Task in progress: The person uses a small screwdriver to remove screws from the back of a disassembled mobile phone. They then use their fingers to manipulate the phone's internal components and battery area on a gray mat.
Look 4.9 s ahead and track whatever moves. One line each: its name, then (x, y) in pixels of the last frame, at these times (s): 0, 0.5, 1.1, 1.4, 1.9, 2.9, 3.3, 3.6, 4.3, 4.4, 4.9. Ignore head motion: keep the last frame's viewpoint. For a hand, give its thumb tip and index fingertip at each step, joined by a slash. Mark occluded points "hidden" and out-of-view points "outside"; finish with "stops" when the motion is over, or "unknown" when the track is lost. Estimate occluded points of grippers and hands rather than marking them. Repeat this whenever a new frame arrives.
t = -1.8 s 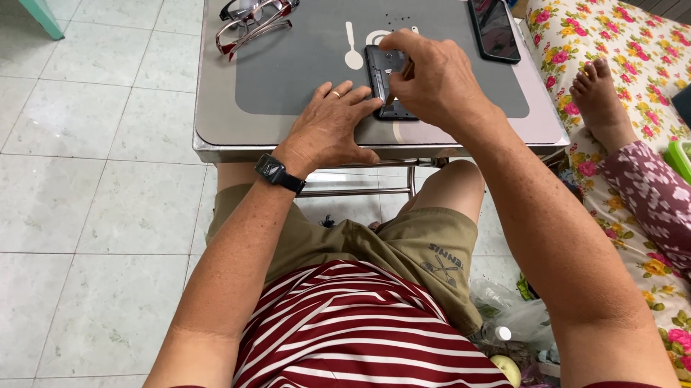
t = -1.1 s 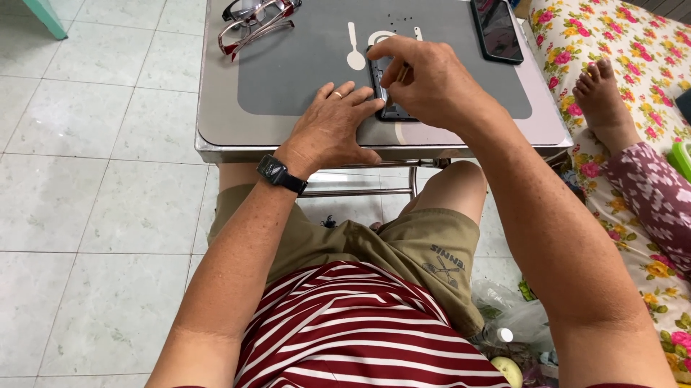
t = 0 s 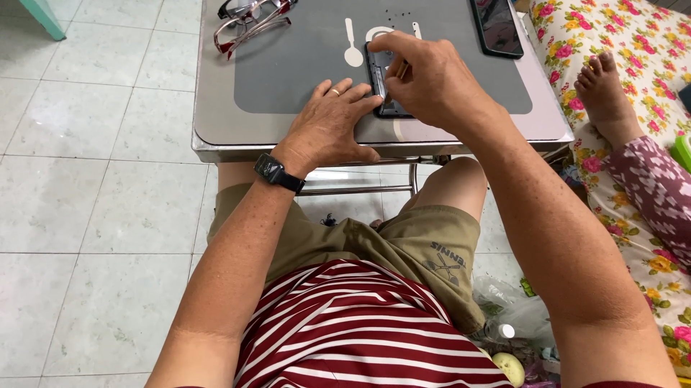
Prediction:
right hand: (398, 79)/(374, 53) (392, 71)/(384, 53) (395, 68)/(386, 47) (389, 70)/(375, 48) (404, 73)/(384, 45) (398, 75)/(381, 51) (401, 77)/(381, 54) (408, 75)/(391, 50) (409, 73)/(391, 46) (407, 74)/(389, 44) (399, 68)/(397, 45)

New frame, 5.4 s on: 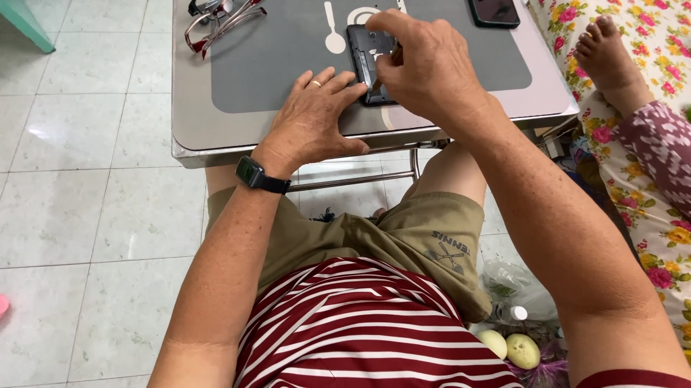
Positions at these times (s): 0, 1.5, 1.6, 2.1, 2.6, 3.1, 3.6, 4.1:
small brass screwdriver: (390, 63) (437, 6) outside outside (412, 14) outside stops
tiny black screw: hidden hidden hidden hidden (384, 23) (384, 7) (386, 1) (382, 6)
left hand: (366, 151)/(365, 87) (358, 154)/(348, 102) (340, 160)/(330, 115) (359, 6)/(354, 13) (370, 8)/(354, 9) (379, 18)/(383, 5) (378, 8)/(381, 18) (374, 8)/(380, 11)
right hand: (393, 57)/(372, 28) (423, 8)/outside outside outside/(431, 4) (436, 8)/(431, 7) outside outside outside

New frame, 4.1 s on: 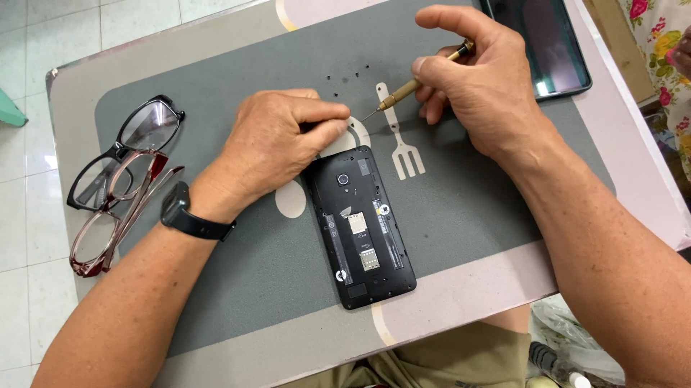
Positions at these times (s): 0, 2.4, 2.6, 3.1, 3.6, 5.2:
small brass screwdriver: (419, 81) hidden (609, 141) (596, 193) (565, 193) (494, 332)
left hand: (340, 121)/(351, 115) (309, 165)/(313, 162) (300, 168)/(302, 172) (293, 167)/(300, 172) (284, 164)/(301, 165) unknown
right hand: (417, 68)/(413, 21) (623, 81)/(591, 71) (656, 155)/(626, 137) (602, 188)/(629, 137) (569, 181)/(603, 136) (484, 307)/(534, 282)

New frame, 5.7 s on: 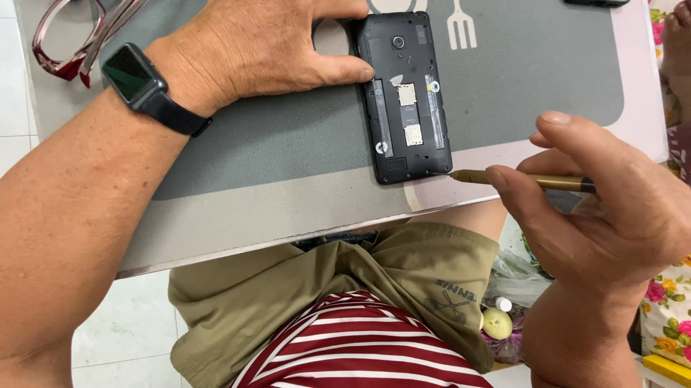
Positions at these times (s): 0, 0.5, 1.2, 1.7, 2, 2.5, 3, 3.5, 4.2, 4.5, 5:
small brass screwdriver: (518, 180) (498, 180) (440, 180) (439, 174) hidden hidden hidden hidden (428, 173) (432, 172) (440, 172)
right hand: (494, 158)/(552, 122) (465, 155)/(513, 126) (448, 165)/(432, 142) (462, 156)/(439, 135) (447, 179)/(402, 167) (435, 172)/(412, 155) (440, 169)/(420, 149) (435, 184)/(406, 146) (453, 150)/(441, 162) (449, 146)/(434, 160) (447, 147)/(437, 159)

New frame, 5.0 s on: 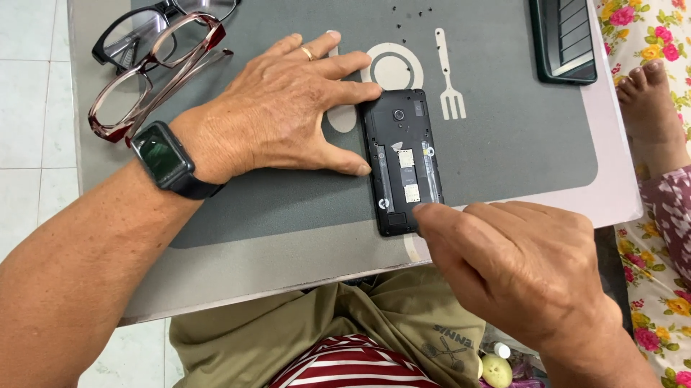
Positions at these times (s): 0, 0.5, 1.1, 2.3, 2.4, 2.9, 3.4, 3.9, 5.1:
small brass screwdriver: (434, 232) (441, 232) hidden (424, 231) (424, 230) (423, 230) (432, 229) (461, 223) (467, 232)
left hand: (362, 175)/(378, 98) (363, 173)/(378, 99) (348, 169)/(380, 75) (351, 157)/(379, 83) (349, 157)/(378, 81) (346, 138)/(365, 82) (345, 125)/(359, 79) (344, 122)/(357, 82) (346, 124)/(358, 93)
right hand: (440, 210)/(432, 221) (421, 223)/(426, 202) (451, 228)/(414, 218) (463, 216)/(422, 208) (442, 212)/(428, 206) (444, 209)/(432, 209) (452, 205)/(426, 196) (434, 207)/(431, 190) (426, 215)/(434, 193)

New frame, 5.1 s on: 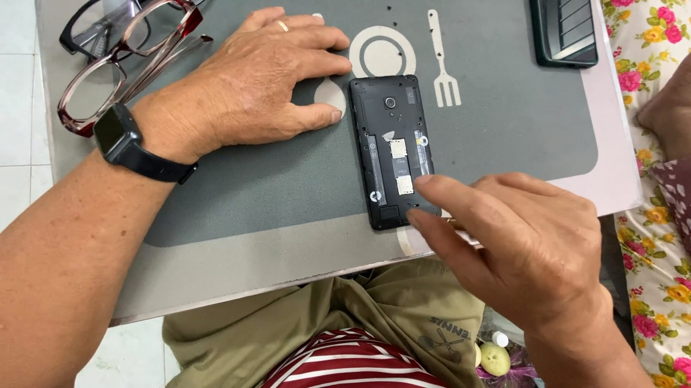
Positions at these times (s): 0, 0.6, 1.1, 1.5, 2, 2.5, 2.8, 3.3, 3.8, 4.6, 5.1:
small brass screwdriver: (458, 224) (416, 224) (417, 224) (418, 225) (420, 225) hidden hidden hidden (459, 225) (417, 226) (425, 223)
left hand: (333, 113)/(346, 80) (334, 112)/(348, 78) (337, 113)/(349, 73) (376, 136)/(372, 88) (367, 133)/(373, 84) stops
right hand: (415, 207)/(423, 184) (431, 218)/(411, 193) (433, 217)/(400, 198) (433, 221)/(403, 198) (438, 218)/(414, 193) (443, 228)/(400, 208) (442, 226)/(404, 208) (443, 234)/(401, 198) (431, 214)/(444, 205) (437, 207)/(427, 216) (437, 216)/(422, 189)

